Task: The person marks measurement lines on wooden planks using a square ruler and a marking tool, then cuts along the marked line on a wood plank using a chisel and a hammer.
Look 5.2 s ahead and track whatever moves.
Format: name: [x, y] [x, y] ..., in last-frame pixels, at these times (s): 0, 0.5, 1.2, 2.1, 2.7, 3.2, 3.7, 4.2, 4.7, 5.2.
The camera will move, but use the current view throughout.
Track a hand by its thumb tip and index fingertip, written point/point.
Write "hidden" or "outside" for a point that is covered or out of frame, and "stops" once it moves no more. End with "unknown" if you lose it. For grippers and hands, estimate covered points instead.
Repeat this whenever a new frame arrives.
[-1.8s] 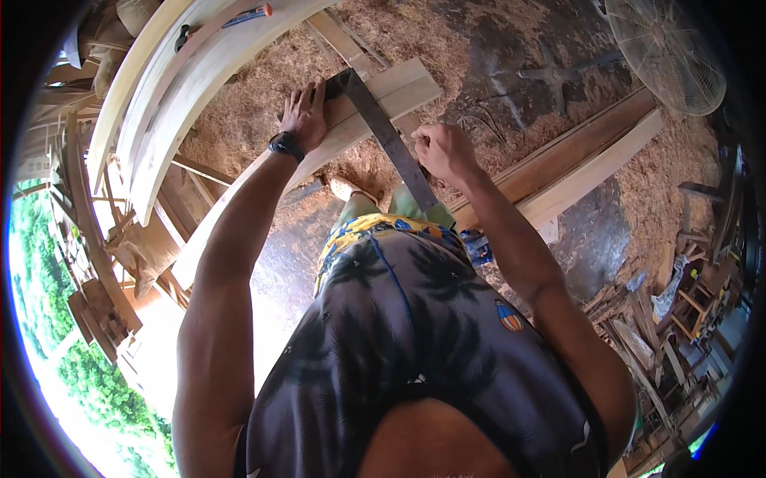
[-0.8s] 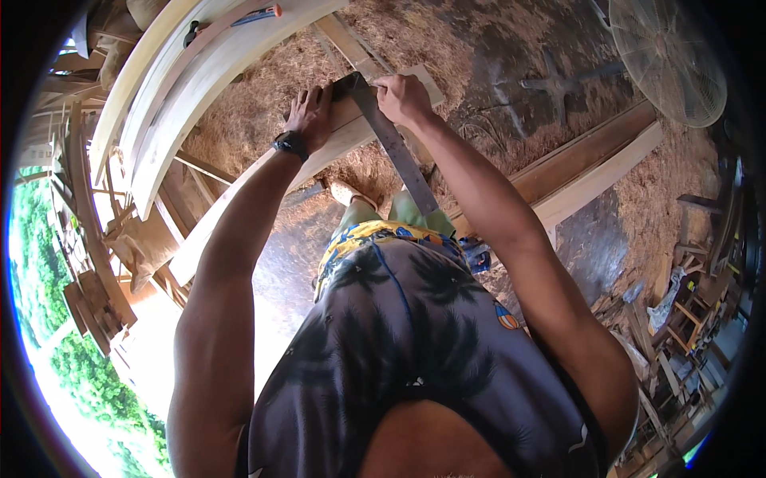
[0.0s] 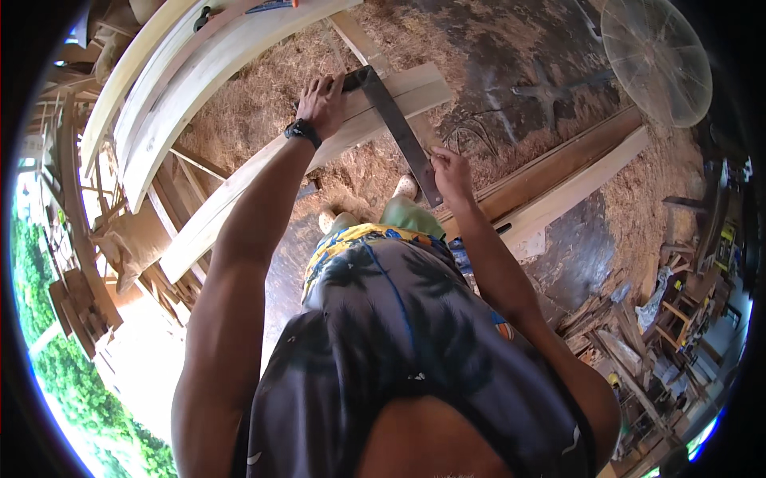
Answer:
metal try square with black handle: [401, 129] [297, 170] [298, 189] [305, 186] [303, 186] [305, 188] [302, 187] [302, 187] [319, 173] [324, 169]
small marking pencil: [429, 153] [335, 184] [328, 208] [342, 203] [312, 173] [291, 143] [281, 137] [312, 165] [349, 196] [355, 193]
left hand: [343, 91]/[341, 69] [241, 139]/[238, 117] [253, 146]/[244, 130] [256, 146]/[244, 129] [256, 148]/[244, 133] [256, 148]/[245, 133] [255, 147]/[244, 134] [255, 148]/[244, 135] [273, 135]/[261, 120] [277, 131]/[264, 112]
right hand: [431, 155]/[429, 147] [342, 193]/[341, 182] [334, 217]/[333, 204] [345, 210]/[346, 199] [316, 176]/[317, 168] [295, 147]/[293, 140] [283, 140]/[285, 134] [319, 197]/[325, 195] [353, 200]/[352, 190] [358, 196]/[358, 186]

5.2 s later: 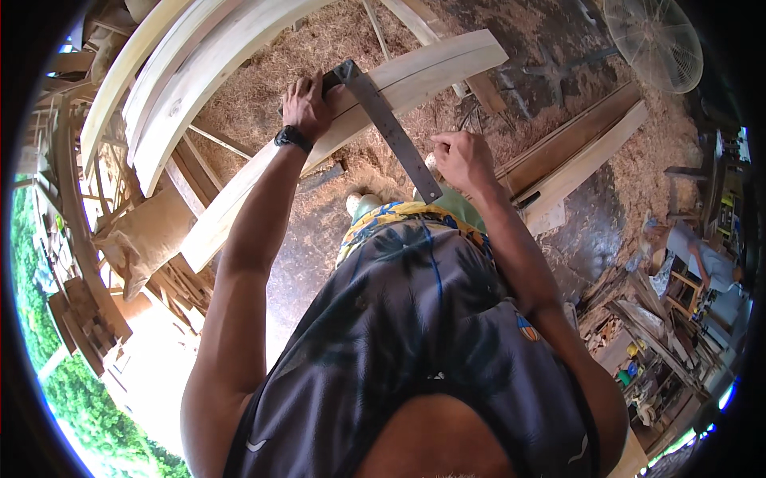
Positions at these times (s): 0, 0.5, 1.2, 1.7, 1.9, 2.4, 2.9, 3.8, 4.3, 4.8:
metal try square with black handle: [389, 124] [389, 127] [388, 126] [390, 123] [396, 120] [339, 145] [303, 182] [309, 181] stops
small marking pencil: [433, 141] [431, 132] [369, 74] [404, 123] [422, 126] [380, 161] [334, 199] [334, 190] [292, 143] [300, 159]
left hand: [338, 85]/[321, 67] [338, 86]/[321, 68] [337, 85]/[321, 69] [340, 85]/[322, 68] [341, 82]/[325, 64] [283, 113]/[270, 104] [257, 144]/[245, 137] stops
right hand: [439, 143]/[433, 135] [437, 135]/[432, 130] [373, 75]/[372, 70] [411, 120]/[410, 119] [426, 127]/[423, 122] [383, 165]/[378, 160] [340, 202]/[338, 197] [340, 193]/[336, 186] [295, 146]/[293, 139] [303, 163]/[305, 158]

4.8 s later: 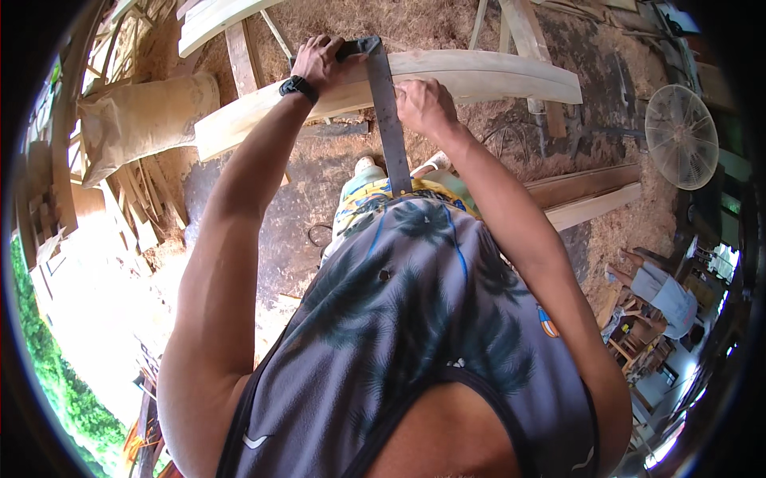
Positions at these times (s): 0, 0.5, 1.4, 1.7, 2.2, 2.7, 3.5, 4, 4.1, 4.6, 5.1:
metal try square with black handle: [388, 116] [405, 111] [414, 113] [413, 109] [409, 98] [388, 100] [372, 104] [407, 113] [419, 110] [358, 106] [275, 142]
small marking pencil: [397, 87] [444, 75] [446, 78] [426, 70] hidden hidden hidden hidden hidden [403, 146] [306, 165]
left hand: [362, 54]/[344, 40] [381, 50]/[363, 39] [390, 51]/[372, 30] [392, 51]/[374, 28] [390, 52]/[376, 40] [374, 46]/[364, 37] [360, 50]/[350, 32] [382, 57]/[365, 49] [395, 56]/[375, 40] [331, 46]/[316, 36] [249, 86]/[244, 78]
right hand: [402, 91]/[401, 90] [455, 80]/[447, 70] [450, 81]/[446, 76] [431, 68]/[428, 62] [423, 94]/[423, 91] [434, 100]/[442, 99] [439, 142]/[442, 138] [442, 150]/[437, 153] [447, 145]/[442, 146] [394, 141]/[392, 138] [303, 169]/[302, 169]

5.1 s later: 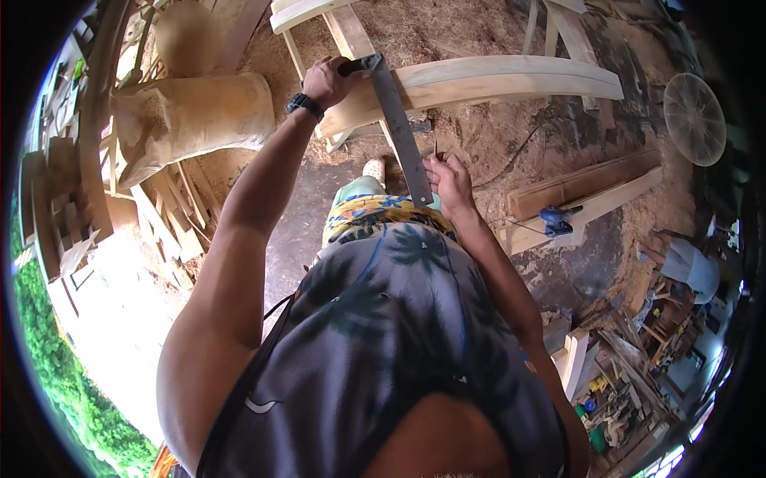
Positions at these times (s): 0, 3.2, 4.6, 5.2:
metal try square with black handle: [399, 125] [308, 132] [325, 145] [325, 147]
small marking pencil: [436, 148] hidden [355, 176] [357, 177]
left hand: [366, 70]/[352, 63] [310, 91]/[325, 83] [322, 79]/[340, 72] [320, 80]/[338, 73]
right hand: [435, 151]/[429, 152] [329, 189]/[344, 181] [354, 186]/[361, 186] [352, 190]/[361, 191]

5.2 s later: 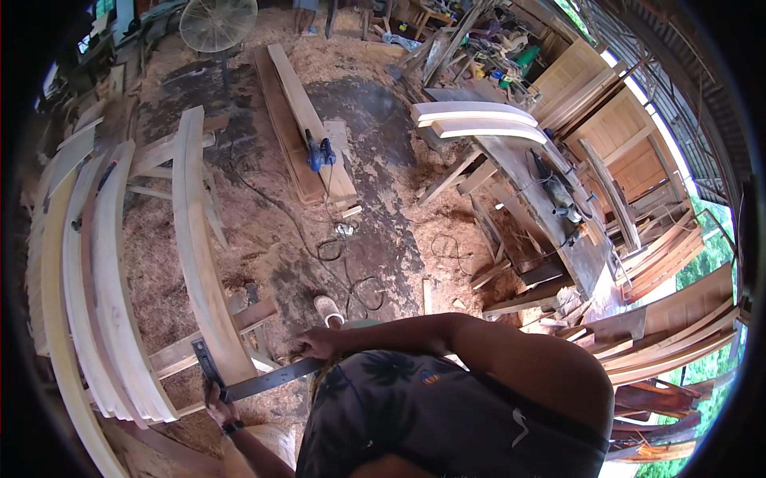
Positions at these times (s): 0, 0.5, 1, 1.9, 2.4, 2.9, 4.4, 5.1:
metal try square with black handle: [270, 379] [271, 378] [272, 379] [273, 371] [274, 371] [271, 373] [264, 369] [271, 361]
small marking pencil: [291, 350] hidden hidden [313, 341] [315, 340] [310, 341] [245, 370] [262, 342]
left hand: [215, 384]/[207, 370] [215, 382]/[206, 368] [225, 388]/[216, 376] [212, 374]/[205, 364] [213, 375]/[205, 363] [214, 376]/[204, 363] [216, 368]/[205, 358] [212, 364]/[203, 353]
right hand: [302, 354]/[303, 346] [306, 350]/[306, 342] [318, 359]/[312, 349] [317, 342]/[322, 338] [319, 342]/[323, 337] [312, 344]/[318, 340] [251, 371]/[250, 364] [263, 340]/[264, 337]

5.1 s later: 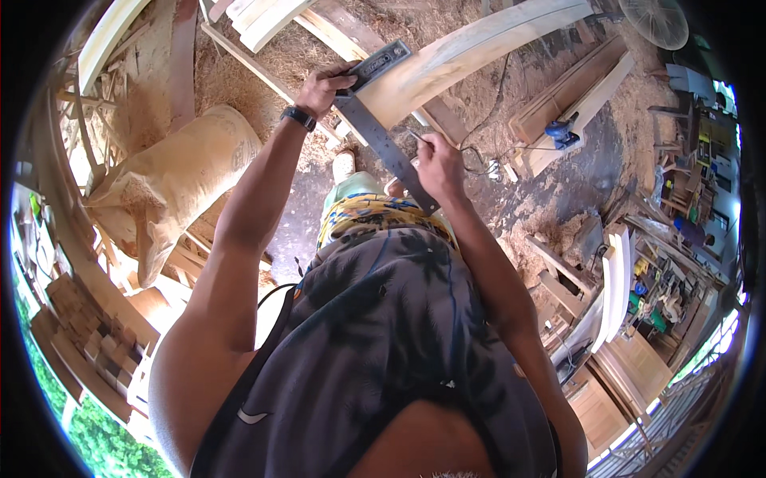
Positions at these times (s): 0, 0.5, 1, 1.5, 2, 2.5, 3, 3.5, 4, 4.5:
metal try square with black handle: [383, 146] [400, 127] [399, 128] [397, 128] [392, 123] [388, 118] [397, 137] [423, 110] outside outside
small marking pencil: [416, 135] [443, 151] [439, 153] [430, 132] [397, 101] [396, 103] [431, 118] [515, 142] [566, 163] [574, 116]
left hand: [354, 75]/[358, 61] [374, 57]/[379, 45] [370, 59]/[375, 47] [370, 58]/[373, 46] [372, 59]/[376, 45] [370, 60]/[373, 46] [366, 64]/[372, 51] [361, 41]/[369, 34] outside outside
right hand: [422, 137]/[422, 136] [447, 153]/[448, 152] [444, 155]/[445, 154] [437, 135]/[436, 132] [402, 104]/[404, 104] [399, 105]/[402, 106] [437, 123]/[440, 121] [515, 153]/[514, 152] [566, 165]/[562, 165] [567, 108]/[564, 109]

